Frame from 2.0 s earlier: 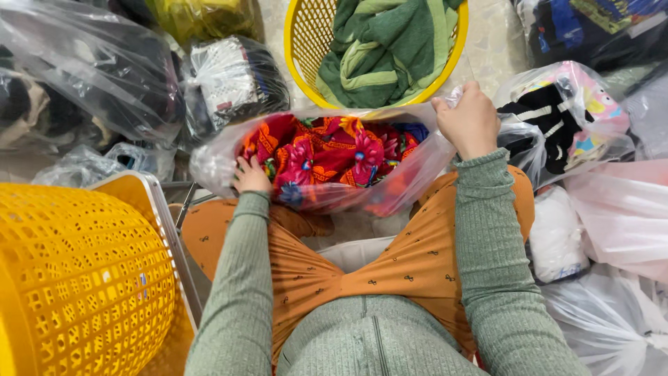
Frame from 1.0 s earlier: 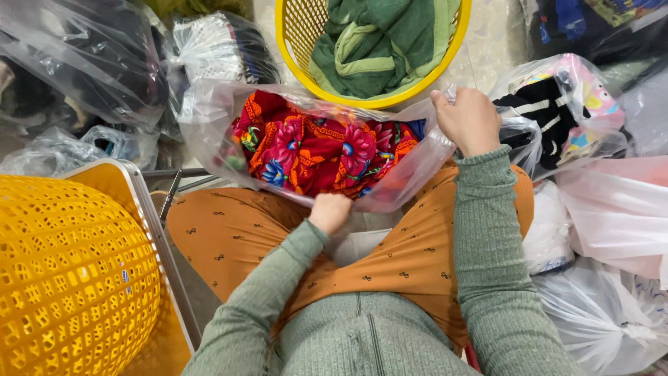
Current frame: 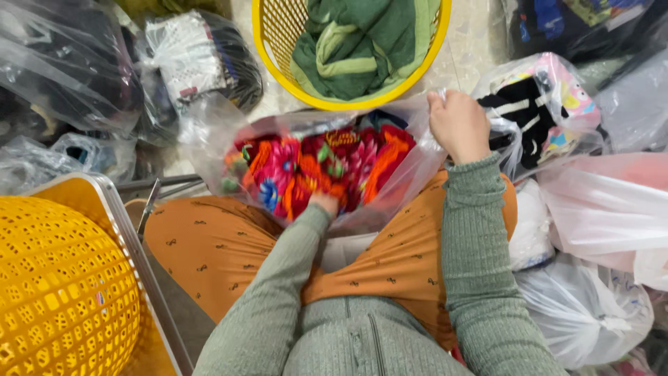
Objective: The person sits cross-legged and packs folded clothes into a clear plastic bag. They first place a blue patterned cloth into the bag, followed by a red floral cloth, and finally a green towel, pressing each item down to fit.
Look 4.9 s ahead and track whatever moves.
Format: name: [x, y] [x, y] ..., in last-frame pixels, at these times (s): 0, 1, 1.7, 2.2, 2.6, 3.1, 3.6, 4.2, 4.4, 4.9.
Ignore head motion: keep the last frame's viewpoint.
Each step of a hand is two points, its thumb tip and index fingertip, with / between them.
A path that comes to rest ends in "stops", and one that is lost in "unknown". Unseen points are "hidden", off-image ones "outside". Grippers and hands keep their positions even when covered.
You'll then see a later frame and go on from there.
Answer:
clear plastic bag: [318, 167] [320, 167] [328, 165] [350, 147] [363, 148] [334, 159] [344, 178] [342, 166] [351, 164] [346, 159]
red floral cloth: [322, 169] [319, 169] [339, 170] stops
green towel with orange flowers: [363, 47] [363, 47] [363, 47] [383, 14] [392, 11] [391, 7] [373, 9] [387, 8] [390, 7] outside
left hand: [339, 209]/[340, 199] [358, 187]/[361, 180] [337, 99]/[341, 90] [361, 91]/[354, 55] [357, 95]/[352, 80] [336, 105]/[330, 100] [235, 53]/[235, 49] [371, 85]/[369, 54] [384, 94]/[393, 47] [348, 56]/[335, 52]
right hand: [431, 94]/[443, 106] [427, 98]/[437, 108] [429, 105]/[446, 122] [427, 103]/[440, 115] [428, 101]/[439, 115] [432, 98]/[445, 110] [438, 104]/[451, 115] [430, 100]/[441, 110] [423, 105]/[429, 113] [425, 102]/[432, 111]

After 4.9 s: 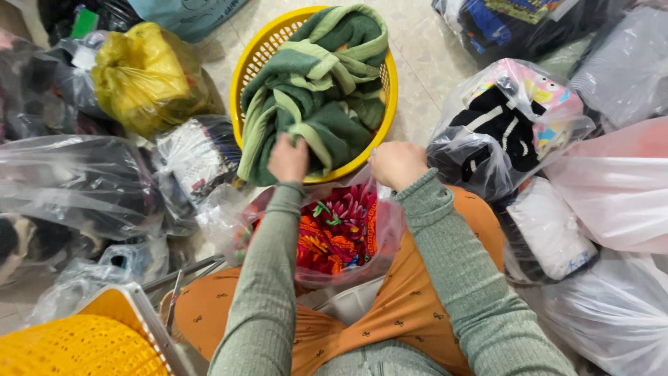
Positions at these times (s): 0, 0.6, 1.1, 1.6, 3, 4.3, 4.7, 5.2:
clear plastic bag: [318, 232] [327, 247] [325, 250] [326, 242] [306, 257] [262, 265] [268, 272] [274, 267]
green towel with orange flowers: [313, 94] [295, 123] [298, 123] [305, 111] [299, 146] [287, 215] [293, 195] [293, 197]
left hand: [302, 140]/[291, 140] [261, 234]/[254, 224] [273, 197]/[267, 186] [290, 152]/[264, 139] [364, 239]/[350, 232] [341, 295]/[322, 286] [360, 249]/[332, 224] [332, 224]/[318, 215]
right hand: [370, 161]/[383, 164] [375, 158]/[390, 157] [365, 165]/[380, 162] [357, 170]/[369, 169] [359, 166]/[375, 161] [360, 167]/[327, 148] [361, 251]/[312, 204] [381, 252]/[335, 204]

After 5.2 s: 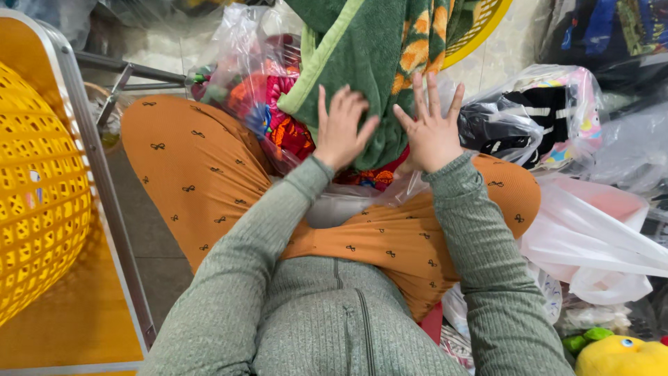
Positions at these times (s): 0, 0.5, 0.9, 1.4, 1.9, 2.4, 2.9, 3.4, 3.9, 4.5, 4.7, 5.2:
clear plastic bag: [282, 120] [279, 118] [274, 116] [283, 116] [287, 112] [298, 97] [278, 104] [284, 118] [292, 116] [281, 120] [284, 122] [286, 116]
green towel with orange flowers: [371, 63] [373, 69] [363, 70] [373, 62] [378, 58] [387, 21] [370, 48] [381, 57] [379, 59] [381, 50] [393, 42] [382, 46]
left hand: [377, 122]/[365, 103] [365, 81]/[347, 52] [359, 167]/[351, 148] [337, 163]/[336, 164] [365, 153]/[349, 135] [420, 78]/[411, 22] [359, 78]/[342, 62] [382, 189]/[386, 170] [406, 158]/[403, 153] [389, 158]/[393, 153] [391, 117]/[396, 109] [421, 77]/[389, 30]
right hand: [403, 179]/[395, 106] [413, 177]/[439, 119] [424, 177]/[436, 143] [426, 166]/[434, 150] [417, 177]/[436, 143] [419, 179]/[438, 147] [419, 176]/[435, 142] [418, 177]/[444, 111] [427, 173]/[445, 115] [411, 171]/[439, 116] [411, 171]/[437, 122] [413, 171]/[441, 122]

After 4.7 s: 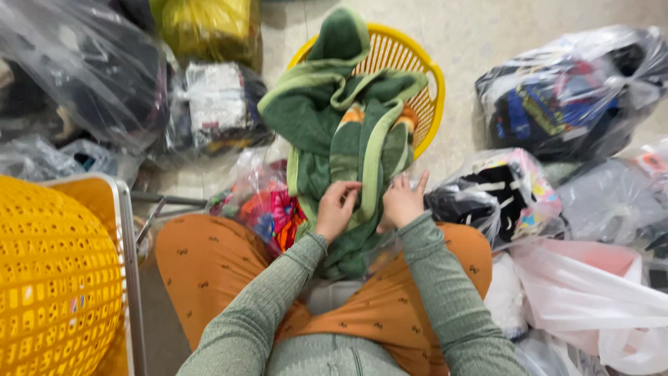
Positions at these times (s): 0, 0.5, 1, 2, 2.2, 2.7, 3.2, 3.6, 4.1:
clear plastic bag: [273, 209] [274, 204] [265, 199] [265, 208] [267, 204] [268, 207] [273, 208] [270, 207] [269, 189]
green towel with orange flowers: [344, 141] [344, 145] [334, 151] [345, 166] [343, 163] [340, 167] [342, 162] [340, 160] [342, 145]
left hand: [354, 191]/[358, 186] [378, 161]/[347, 135] [323, 177]/[311, 167] [360, 245]/[348, 216] [362, 229]/[348, 205] [348, 257]/[351, 224] [351, 228]/[357, 221] [351, 244]/[355, 225] [395, 139]/[364, 101]
right hand: [382, 233]/[395, 191] [384, 232]/[398, 191] [385, 230]/[397, 197] [403, 222]/[393, 210] [401, 226]/[389, 209] [396, 230]/[393, 208] [399, 215]/[389, 206] [396, 223]/[392, 206] [387, 225]/[395, 198]

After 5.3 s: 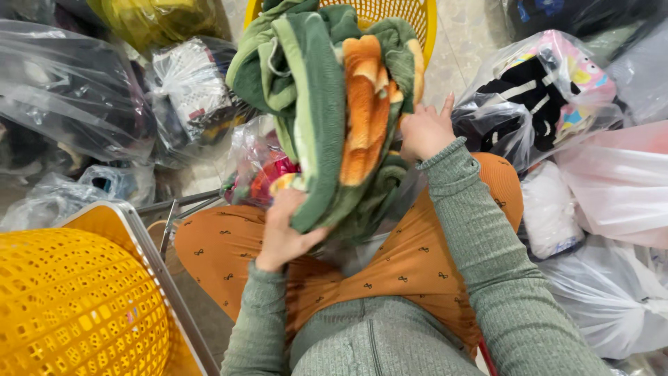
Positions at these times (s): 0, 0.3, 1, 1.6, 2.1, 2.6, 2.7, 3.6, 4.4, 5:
clear plastic bag: [266, 172] [287, 175] [282, 180] [270, 166] [271, 162] [271, 171] [263, 173] [284, 179] [308, 155] [296, 165]
green towel with orange flowers: [332, 120] [341, 109] [341, 103] [344, 93] [340, 101] [349, 118] [344, 120] [331, 108] [326, 76] [330, 102]
left hand: [327, 224]/[316, 201] [385, 196]/[387, 181] [418, 172]/[422, 165] [396, 62]/[360, 28] [374, 95]/[346, 71] [335, 139]/[316, 123] [328, 160]/[306, 143] [349, 186]/[344, 178] [350, 127]/[338, 120] [344, 160]/[311, 131]
right hand: [416, 150]/[416, 136] [410, 149]/[412, 135] [408, 157]/[412, 134] [385, 160]/[403, 128] [383, 164]/[401, 130] [410, 135]/[415, 133] [414, 139]/[415, 137] [379, 107]/[380, 113] [363, 59]/[364, 64] [414, 123]/[412, 60]

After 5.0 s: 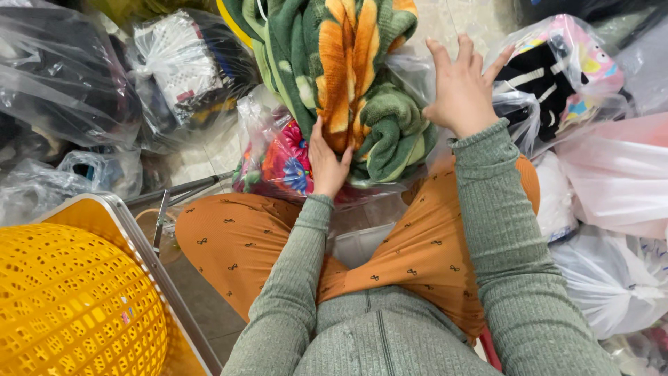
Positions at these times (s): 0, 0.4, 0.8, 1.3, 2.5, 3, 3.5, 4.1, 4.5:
clear plastic bag: [303, 157] [309, 164] [321, 175] [348, 180] [292, 181] [293, 170] [300, 169] [293, 172] [293, 177]
green towel with orange flowers: [339, 89] [344, 89] [344, 89] [351, 64] [340, 91] [331, 79] [336, 88] [338, 89] [336, 84]
left hand: [353, 150]/[317, 120] [333, 208]/[304, 167] [318, 162]/[303, 151] [390, 25]/outside [361, 195]/[348, 170] [373, 150]/[342, 134] [288, 149]/[258, 142] [266, 168]/[250, 168] [285, 167]/[276, 170]
right hand: [430, 112]/[432, 43] [441, 98]/[437, 56] [410, 100]/[441, 74] [437, 84]/[438, 65] [444, 70]/[443, 71] [371, 120]/[370, 86] [367, 142]/[357, 113] [376, 152]/[346, 97] [365, 163]/[342, 109]

